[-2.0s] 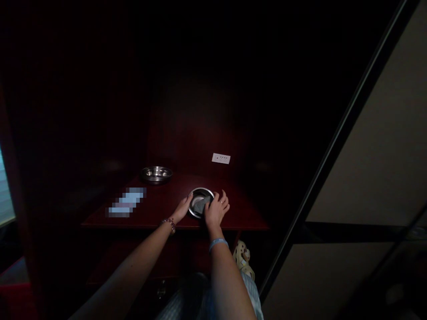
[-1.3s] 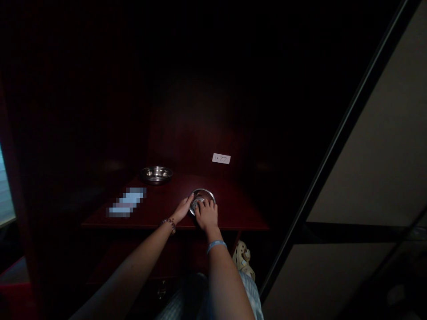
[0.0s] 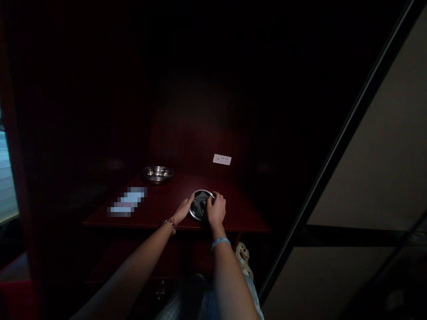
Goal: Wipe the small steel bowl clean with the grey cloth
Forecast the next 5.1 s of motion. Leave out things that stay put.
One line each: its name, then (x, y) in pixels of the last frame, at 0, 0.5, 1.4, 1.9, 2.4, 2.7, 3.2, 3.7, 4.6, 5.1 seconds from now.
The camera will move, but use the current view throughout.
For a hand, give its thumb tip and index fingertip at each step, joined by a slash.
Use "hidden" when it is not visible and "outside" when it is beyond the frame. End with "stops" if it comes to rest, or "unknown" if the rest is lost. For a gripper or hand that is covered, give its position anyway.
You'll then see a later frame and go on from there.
right hand: (212, 196)/(212, 192) (216, 193)/(214, 192) (198, 211)/(198, 201) (198, 209)/(202, 200) (201, 210)/(205, 199) (207, 208)/(210, 204) (206, 208)/(208, 209) (198, 210)/(204, 208) (207, 204)/(210, 206) (198, 213)/(204, 207)

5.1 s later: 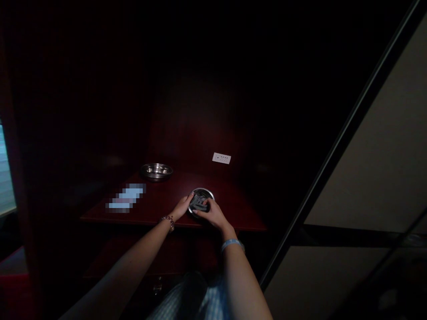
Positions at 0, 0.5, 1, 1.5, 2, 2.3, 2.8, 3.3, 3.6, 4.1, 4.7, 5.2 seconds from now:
grey cloth: (201, 203) (199, 205) (197, 206) (197, 206) (196, 205) (196, 206) (194, 206) (195, 207) (195, 207) (199, 206) (216, 196) (206, 197)
right hand: (196, 211)/(203, 205) (200, 202)/(203, 200) (201, 202)/(199, 200) (202, 203)/(202, 198) (201, 201)/(198, 203) (192, 206)/(195, 200) (185, 217)/(194, 200) (190, 217)/(193, 204) (190, 215)/(193, 205) (200, 199)/(196, 201) (218, 193)/(220, 192) (207, 196)/(208, 194)

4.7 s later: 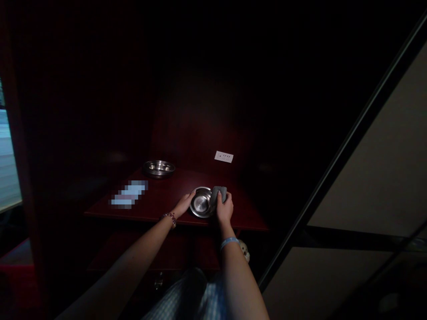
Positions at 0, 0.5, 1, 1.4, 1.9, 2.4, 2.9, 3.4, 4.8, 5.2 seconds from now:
grey cloth: (218, 195) (208, 195) (210, 196) (210, 197) (206, 200) (202, 201) (214, 193) (201, 200) (193, 205) (192, 205)
right hand: (221, 192)/(222, 192) (209, 195)/(211, 192) (214, 195)/(216, 193) (215, 196)/(217, 194) (211, 198)/(213, 196) (205, 197)/(206, 197) (216, 198)/(216, 190) (203, 202)/(197, 197) (192, 211)/(193, 200) (193, 213)/(192, 201)

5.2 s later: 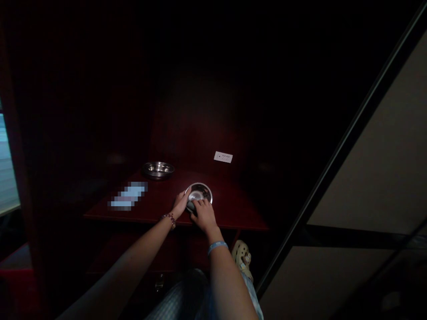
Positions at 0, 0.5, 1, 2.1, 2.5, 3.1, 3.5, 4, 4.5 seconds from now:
grey cloth: (191, 206) (191, 208) (192, 208) (195, 208) (194, 208) (196, 209) (203, 206) (205, 196) (207, 196)
left hand: (191, 188)/(194, 192) (192, 188)/(195, 191) (192, 188)/(195, 192) (198, 194)/(199, 194) (194, 197)/(196, 195) stops
right hand: (192, 213)/(191, 201) (188, 215)/(190, 199) (189, 212)/(189, 202) (190, 213)/(194, 201) (190, 214)/(192, 201) (192, 211)/(196, 206) (197, 211)/(199, 207) (203, 203)/(199, 198) (205, 203)/(201, 198)

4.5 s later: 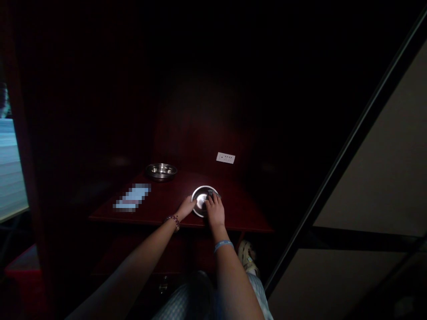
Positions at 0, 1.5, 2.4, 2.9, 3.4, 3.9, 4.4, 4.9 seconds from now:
grey cloth: (209, 197) (195, 208) (197, 210) (196, 211) (209, 201) (208, 200) (206, 202) (199, 203)
left hand: (198, 199)/(202, 197) (194, 194)/(196, 194) (196, 197)/(198, 195) (196, 196)/(198, 197) (197, 197)/(199, 196) (199, 193)/(202, 195) (198, 190)/(203, 197) (197, 191)/(201, 198)
right hand: (208, 204)/(204, 199) (191, 214)/(192, 202) (198, 218)/(195, 206) (198, 217)/(195, 207) (212, 199)/(212, 198) (212, 200)/(213, 193) (206, 201)/(208, 193) (199, 204)/(199, 197)

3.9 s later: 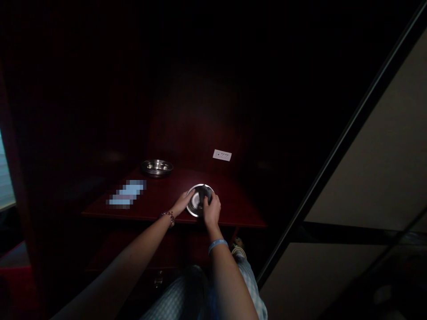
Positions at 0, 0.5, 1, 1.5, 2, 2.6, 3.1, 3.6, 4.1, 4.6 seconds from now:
grey cloth: (204, 196) (202, 199) (195, 199) (194, 205) (191, 209) (199, 194) (207, 200) (198, 205) (215, 193) (199, 207)
right hand: (208, 196)/(209, 190) (202, 198)/(204, 189) (195, 200)/(195, 194) (193, 206)/(191, 201) (197, 201)/(191, 205) (203, 198)/(200, 188) (206, 204)/(203, 199) (196, 205)/(198, 201) (218, 193)/(215, 188) (199, 213)/(195, 206)

